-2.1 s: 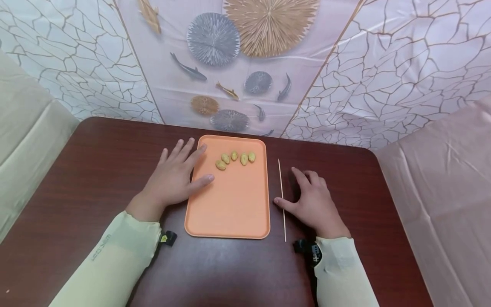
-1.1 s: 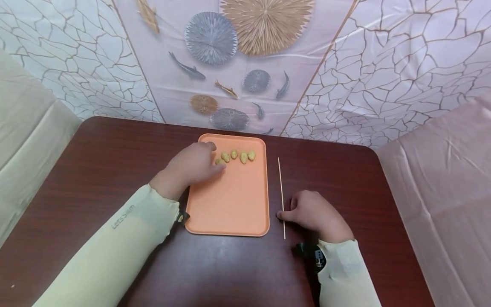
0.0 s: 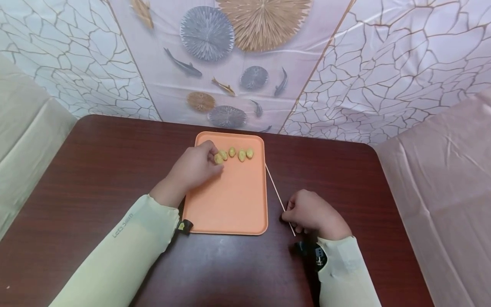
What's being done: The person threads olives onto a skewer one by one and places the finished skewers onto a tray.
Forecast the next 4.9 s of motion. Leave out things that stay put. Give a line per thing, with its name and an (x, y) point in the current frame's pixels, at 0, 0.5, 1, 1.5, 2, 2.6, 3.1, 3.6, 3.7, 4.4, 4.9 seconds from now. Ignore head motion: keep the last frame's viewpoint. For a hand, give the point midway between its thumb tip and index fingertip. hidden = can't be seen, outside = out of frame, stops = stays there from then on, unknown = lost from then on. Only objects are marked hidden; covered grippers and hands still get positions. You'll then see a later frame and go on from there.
wooden skewer: (279, 198) (284, 183) (296, 173) (278, 174) (257, 175) (251, 181) stops
green olive: (219, 159) (215, 158) (211, 157) (208, 154) (209, 155) (208, 155) (211, 157) (210, 157) (212, 159) (215, 162) (215, 161)
left hand: (225, 161) (224, 160) (218, 158) (216, 153) (214, 153) (214, 151) (216, 154) (215, 156) (217, 157) (218, 163) (219, 161)
right hand: (294, 217) (300, 203) (309, 187) (296, 189) (282, 191) (277, 195) (278, 196) (275, 195) (274, 195) (272, 194) (266, 194)

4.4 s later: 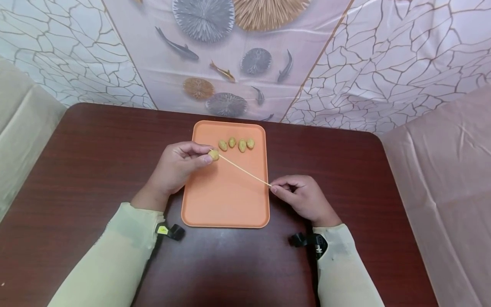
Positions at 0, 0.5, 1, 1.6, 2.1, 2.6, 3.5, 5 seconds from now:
wooden skewer: (252, 175) (250, 174) (246, 170) (244, 169) (243, 168) (241, 168) (239, 169) (237, 171)
green olive: (214, 155) (215, 154) (219, 156) (227, 161) (232, 164) (236, 168) (243, 175) (248, 181)
left hand: (218, 155) (218, 153) (222, 155) (230, 161) (236, 166) (241, 170) (248, 176) (254, 182)
right hand: (274, 188) (269, 187) (268, 185) (268, 183) (267, 183) (266, 184) (264, 184) (261, 186)

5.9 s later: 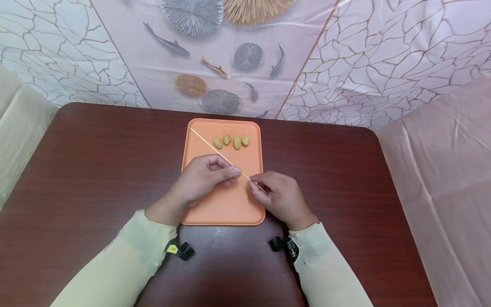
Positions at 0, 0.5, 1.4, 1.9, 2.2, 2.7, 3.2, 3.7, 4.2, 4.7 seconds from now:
wooden skewer: (231, 164) (242, 154) (245, 150) (243, 151) (242, 151) (241, 155) (237, 159) stops
green olive: (238, 171) (248, 165) (253, 158) (251, 160) (251, 161) (249, 163) (247, 168) stops
green olive: (218, 143) (218, 143) (217, 143) (213, 133) (210, 137) (206, 134) (195, 131) stops
left hand: (242, 171) (228, 148) (221, 148) (220, 134) (218, 137) (214, 136) (205, 130) (200, 128) (203, 130) (202, 132)
right hand: (254, 182) (265, 176) (267, 170) (264, 171) (265, 172) (263, 174) (263, 178) stops

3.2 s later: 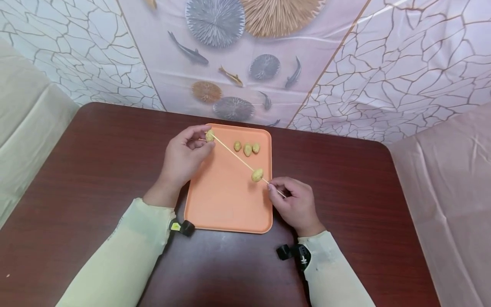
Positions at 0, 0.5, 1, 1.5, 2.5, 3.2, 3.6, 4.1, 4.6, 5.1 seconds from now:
green olive: (209, 136) (205, 134) (207, 136) (206, 137) (208, 138) (213, 142) (216, 142) (223, 146) (231, 151) (237, 156)
left hand: (218, 135) (214, 133) (216, 135) (215, 137) (217, 139) (221, 142) (224, 144) (231, 147) (238, 151) (245, 157)

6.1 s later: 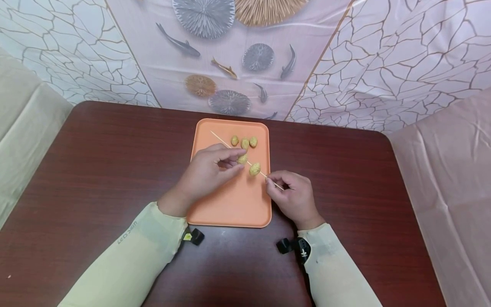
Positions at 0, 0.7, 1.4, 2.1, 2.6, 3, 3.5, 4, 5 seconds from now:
wooden skewer: (247, 161) (246, 161) (247, 160) (257, 150) (258, 150) (257, 151) (254, 154) (248, 158) (244, 163)
green olive: (255, 169) (254, 169) (256, 170) (266, 161) (265, 160) (265, 161) (262, 164) (258, 168) (254, 172)
green olive: (243, 159) (247, 162) (248, 163) (260, 154) (259, 154) (258, 155) (255, 157) (251, 161) (246, 166)
green olive: (235, 141) (235, 141) (235, 141) (235, 141) (234, 140) (233, 137) (221, 138) (210, 134) (206, 132)
left hand: (250, 160) (254, 165) (252, 164) (240, 137) (240, 142) (239, 138) (229, 140) (218, 134) (215, 133)
right hand: (271, 180) (271, 179) (269, 178) (277, 171) (277, 171) (277, 172) (275, 173) (271, 178) (268, 180)

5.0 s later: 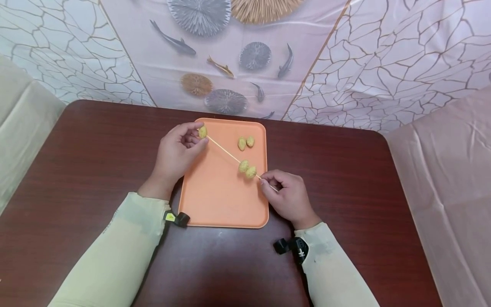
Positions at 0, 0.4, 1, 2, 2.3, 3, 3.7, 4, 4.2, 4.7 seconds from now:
green olive: (203, 132) (204, 133) (203, 131) (206, 136) (206, 137) (223, 148) (233, 155) (235, 157) stops
left hand: (211, 132) (212, 133) (210, 132) (212, 138) (213, 139) (231, 150) (239, 157) (243, 159) stops

